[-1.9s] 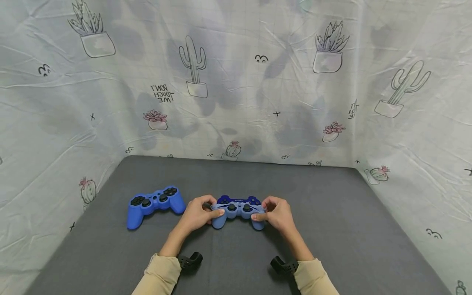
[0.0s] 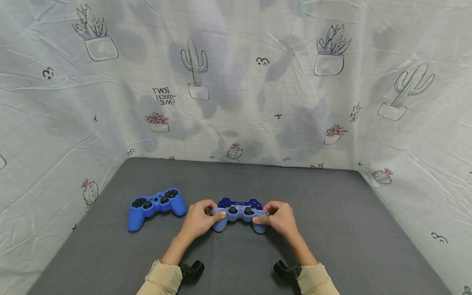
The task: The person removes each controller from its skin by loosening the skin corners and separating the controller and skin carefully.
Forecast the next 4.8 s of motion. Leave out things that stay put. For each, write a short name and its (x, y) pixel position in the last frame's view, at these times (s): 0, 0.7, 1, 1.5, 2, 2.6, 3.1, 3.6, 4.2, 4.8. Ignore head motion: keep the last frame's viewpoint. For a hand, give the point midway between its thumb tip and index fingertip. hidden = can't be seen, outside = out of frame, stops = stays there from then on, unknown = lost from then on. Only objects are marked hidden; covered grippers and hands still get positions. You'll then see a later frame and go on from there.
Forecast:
left hand: (218, 216) (218, 215) (218, 214) (218, 215) (220, 213) (233, 209) stops
right hand: (257, 219) (256, 219) (257, 219) (257, 218) (257, 216) (243, 209) (245, 208) (244, 206) (244, 212) (243, 219)

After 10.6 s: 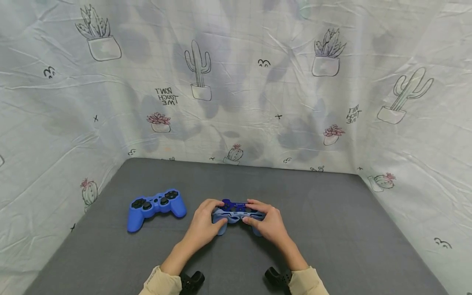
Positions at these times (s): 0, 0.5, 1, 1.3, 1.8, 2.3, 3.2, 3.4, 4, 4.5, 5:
left hand: (224, 213) (219, 217) (217, 223) (217, 224) (216, 226) (216, 225) (216, 228) (215, 229) (214, 231) stops
right hand: (242, 214) (255, 219) (256, 222) (257, 224) (256, 224) (256, 224) (256, 223) (256, 224) (257, 224) (257, 225) (257, 228)

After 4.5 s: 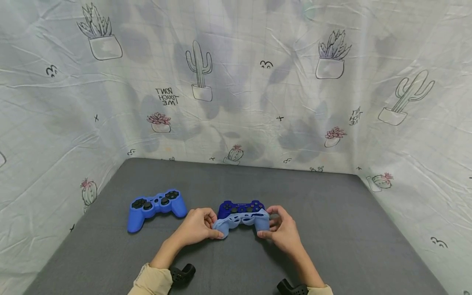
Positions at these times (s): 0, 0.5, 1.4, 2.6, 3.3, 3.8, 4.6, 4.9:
light blue silicone controller skin: (241, 219) (242, 221) (241, 224) (240, 228) stops
right hand: (260, 226) (261, 229) (260, 232) (260, 237) (260, 238) (260, 240) stops

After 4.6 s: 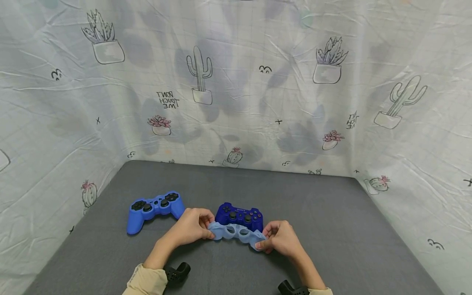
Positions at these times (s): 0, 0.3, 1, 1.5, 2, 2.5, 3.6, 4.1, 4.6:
dark blue game controller: (240, 215) (241, 215) (243, 213) (249, 209) stops
light blue silicone controller skin: (237, 233) (238, 232) (239, 229) (240, 229) (243, 227) (244, 228) (245, 221) (245, 214) (245, 213)
left hand: (211, 234) (212, 232) (213, 228) (217, 225) (221, 224) (222, 225) (224, 218) stops
right hand: (258, 244) (258, 245) (258, 243) (256, 243) (258, 235) (258, 232) (262, 223) stops

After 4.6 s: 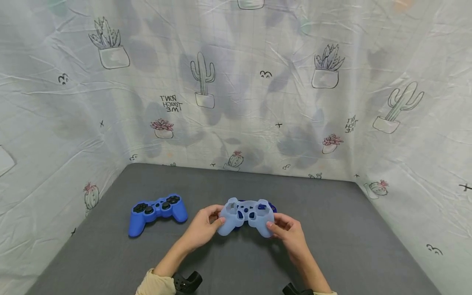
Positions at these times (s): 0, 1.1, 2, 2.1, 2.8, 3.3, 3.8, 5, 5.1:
dark blue game controller: (261, 208) (261, 208) (261, 208) (261, 208) (261, 208) (261, 208) (261, 208) (244, 204) (245, 204)
light blue silicone controller skin: (247, 214) (292, 200) (288, 212) (289, 212) (296, 211) stops
left hand: (225, 216) (274, 205) (277, 221) (279, 222) (265, 209) (232, 205) (217, 203) (224, 210) (224, 210)
right hand: (265, 223) (312, 213) (315, 220) (313, 220) (315, 215) (298, 211) (278, 205) (261, 211) (261, 211)

